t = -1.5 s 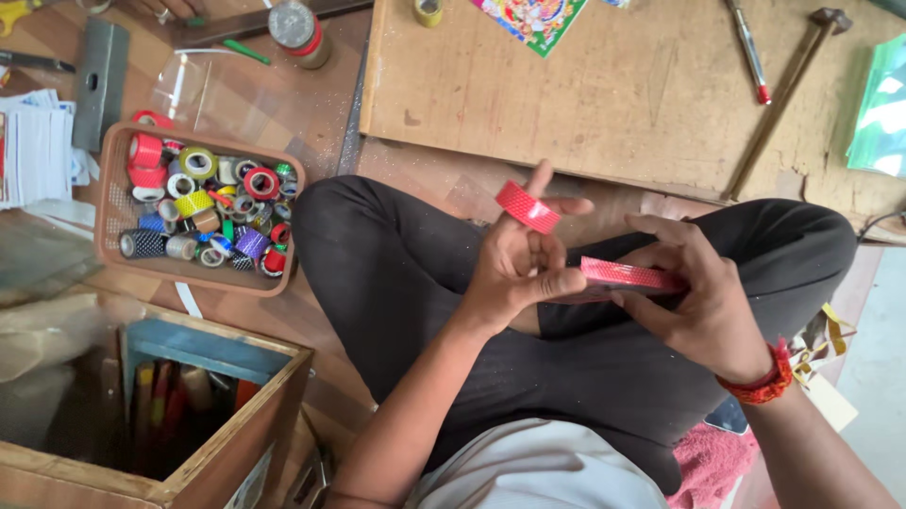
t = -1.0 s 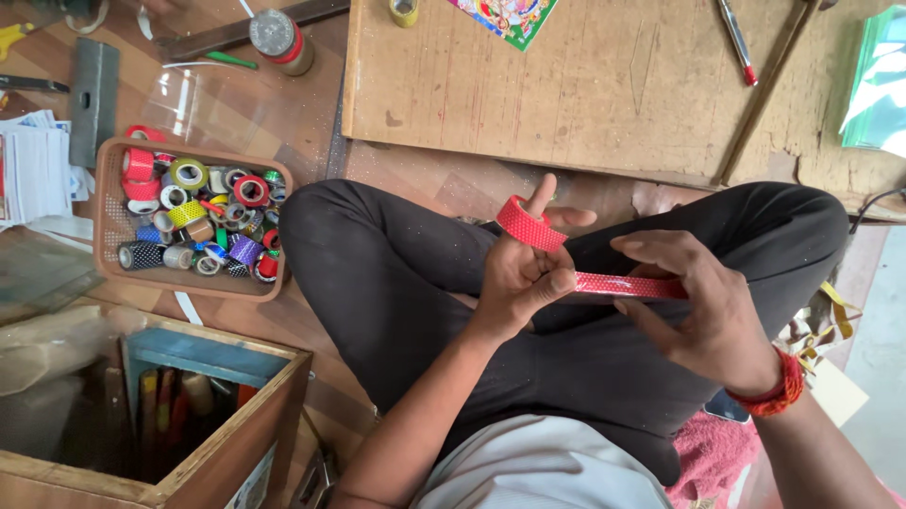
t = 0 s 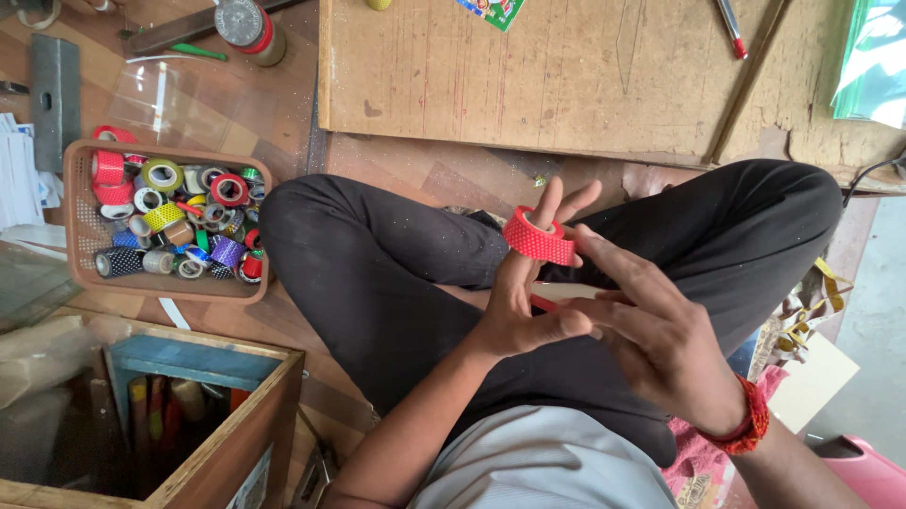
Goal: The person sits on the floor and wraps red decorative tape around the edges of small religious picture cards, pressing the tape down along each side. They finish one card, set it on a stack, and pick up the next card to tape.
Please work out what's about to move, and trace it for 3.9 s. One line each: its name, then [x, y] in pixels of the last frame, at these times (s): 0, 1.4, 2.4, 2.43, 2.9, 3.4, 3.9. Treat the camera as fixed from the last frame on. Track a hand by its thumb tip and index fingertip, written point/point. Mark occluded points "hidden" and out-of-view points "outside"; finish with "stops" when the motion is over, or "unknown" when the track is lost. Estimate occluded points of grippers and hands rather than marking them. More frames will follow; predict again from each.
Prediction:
red dotted tape roll: [539, 238] [596, 278] [574, 496] outside outside [370, 271] outside
red-edged framed picture: [555, 305] [594, 331] [560, 353] [564, 353] [551, 359] [576, 140] outside
left hand: [576, 323]/[542, 183] [650, 367]/[588, 233] outside/[562, 448] outside/[563, 463] outside [382, 334]/[397, 240] outside/[343, 14]
right hand: [598, 329]/[571, 297] [714, 361]/[722, 341] outside outside outside [731, 347]/[717, 295] outside

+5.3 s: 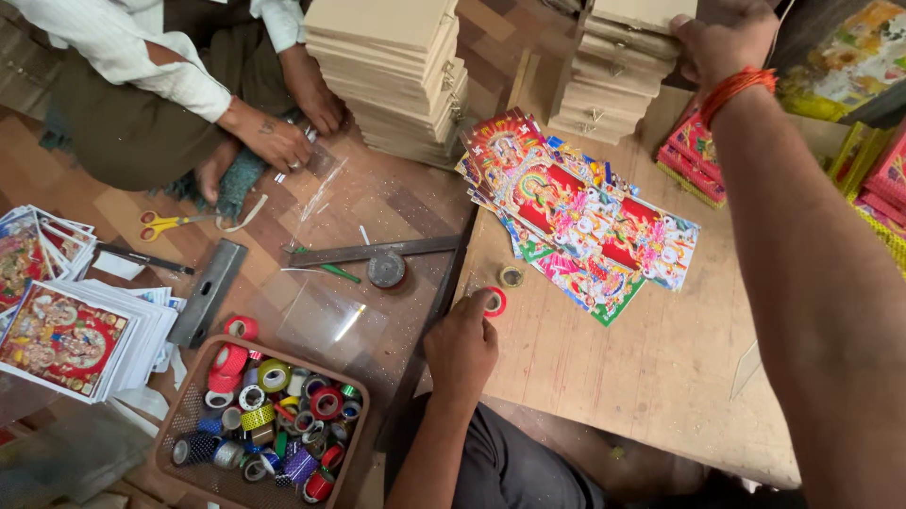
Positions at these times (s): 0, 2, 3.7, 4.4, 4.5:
red dotted tape roll: [491, 301] [509, 353] stops
tan backing board: [640, 11] [736, 462] hidden hidden hidden
goddess picture card: [556, 201] [496, 165] [582, 376] stops
left hand: [484, 319]/[486, 294] [620, 201]/[611, 194] outside/[672, 464] outside/[654, 455] outside/[651, 453]
right hand: [670, 4]/outside outside unknown

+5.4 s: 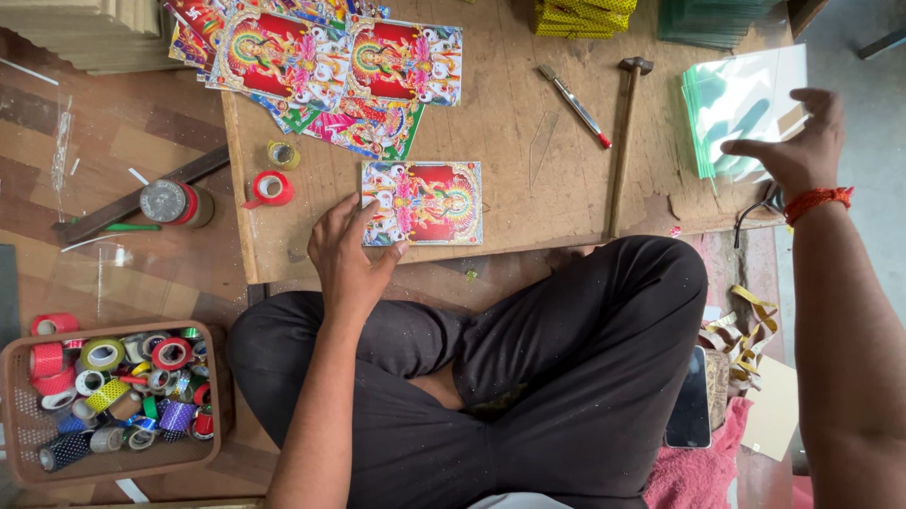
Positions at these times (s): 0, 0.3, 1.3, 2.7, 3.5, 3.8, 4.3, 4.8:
goddess picture card: [422, 204] [423, 206] [411, 202] [416, 219] [419, 219] stops
clear glass pane: [750, 106] [637, 116] [408, 200] [418, 216] [420, 217] [421, 217] stops
left hand: [405, 247]/[376, 203] [395, 253]/[364, 204] [359, 248]/[354, 219] [371, 253]/[361, 216] [353, 247]/[356, 205] [353, 246]/[356, 204] [371, 254]/[367, 225] [385, 257]/[371, 228]
right hand: [713, 142]/[793, 89] [630, 178]/[659, 112] [476, 211]/[452, 184] [470, 252]/[458, 215] [479, 253]/[460, 218] [477, 252]/[463, 220] [478, 250]/[466, 218] [498, 209]/[488, 188]

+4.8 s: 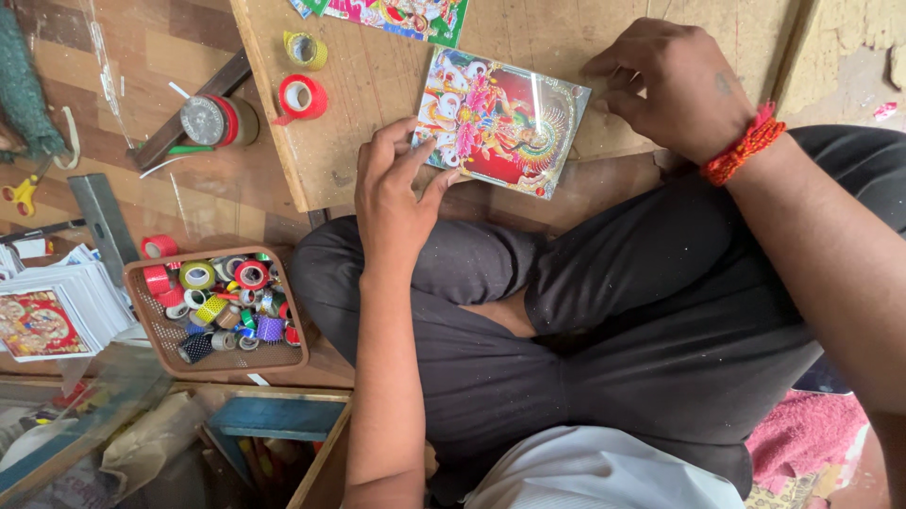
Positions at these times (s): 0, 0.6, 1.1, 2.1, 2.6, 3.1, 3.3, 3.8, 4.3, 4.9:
red dotted tape roll: [302, 98] [302, 98] [302, 98] [549, 250] [577, 231] [577, 229] [576, 219] [581, 215] [578, 218] hidden
left hand: [452, 177]/[432, 142] [449, 177]/[426, 145] [332, 123]/[281, 96] [477, 234]/[466, 235] [408, 166]/[396, 171] [414, 161]/[400, 166] [415, 161]/[401, 164] [419, 163]/[403, 167] stops
right hand: [601, 101]/[587, 70] [590, 110]/[589, 93] [604, 112]/[597, 76] [552, 283]/[546, 264] [573, 251]/[568, 225] [574, 243]/[560, 209] [573, 248]/[552, 213] [581, 243]/[554, 204] [581, 242]/[557, 206] [547, 216]/[532, 184]

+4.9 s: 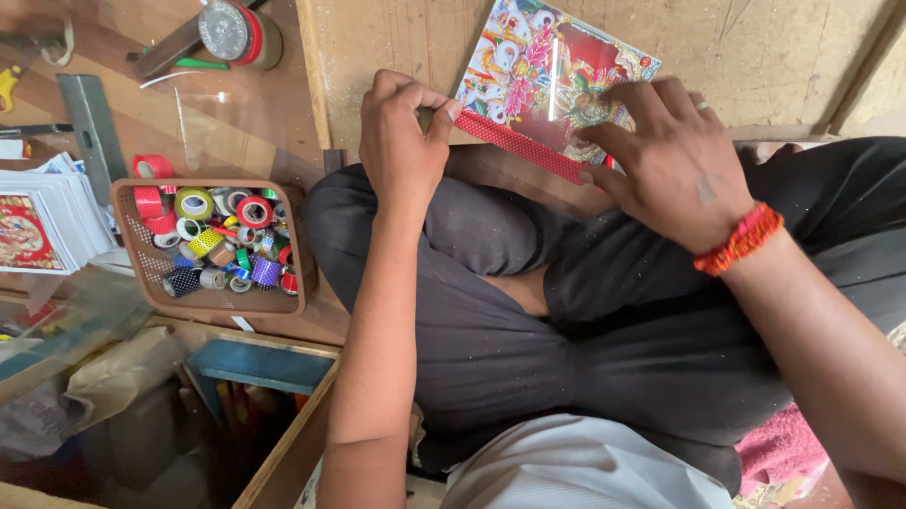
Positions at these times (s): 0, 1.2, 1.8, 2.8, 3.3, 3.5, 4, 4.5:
red dotted tape roll: hidden [597, 194] [597, 194] [597, 194] [597, 194] [597, 194] [597, 194] [599, 219]
goddess picture card: [555, 82] [555, 82] [555, 82] [567, 121] [558, 121] [546, 116] [583, 127] [551, 128]
clear glass pane: [555, 82] [555, 82] [555, 82] [567, 121] [558, 121] [546, 116] [583, 127] [551, 128]
left hand: [459, 104]/[441, 108] [589, 172]/[549, 81] [446, 103]/[440, 47] [508, 190]/[500, 119] [471, 183]/[490, 129] [452, 163]/[486, 127] [442, 185]/[470, 149] [453, 196]/[470, 152]
right hand: [596, 175]/[587, 137] [610, 170]/[570, 125] [612, 179]/[575, 130] [593, 197]/[598, 156] [596, 207]/[571, 146] [542, 195]/[515, 104] [464, 185]/[460, 80] [553, 189]/[531, 199]

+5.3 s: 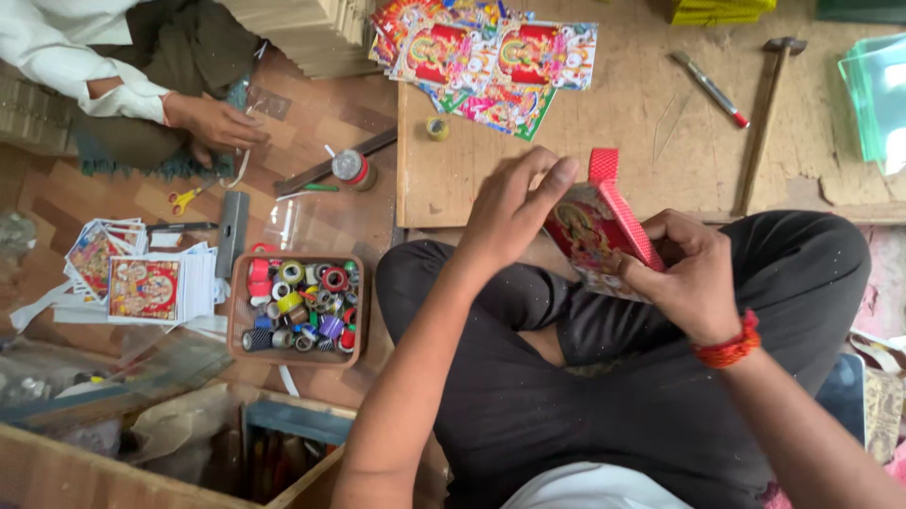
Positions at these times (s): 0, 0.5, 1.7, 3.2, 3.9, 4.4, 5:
red dotted tape roll: [604, 165] [539, 202] [551, 239] [526, 239] [558, 221] [619, 218] [497, 197]
goddess picture card: [597, 238] [609, 258] [667, 268] [632, 271] [606, 259] [614, 259] [579, 261]
clear glass pane: [597, 238] [609, 258] [667, 268] [632, 271] [606, 259] [614, 259] [579, 261]
left hand: [572, 173]/[556, 180] [555, 214]/[555, 203] [615, 269]/[550, 198] [585, 265]/[532, 212] [603, 274]/[578, 205] [651, 276]/[615, 220] [542, 209]/[500, 167]
right hand: [622, 255]/[633, 244] [635, 285]/[645, 270] [599, 263]/[597, 233] [708, 282]/[720, 276] [605, 291]/[607, 251] [584, 288]/[587, 270] [579, 277]/[588, 256]

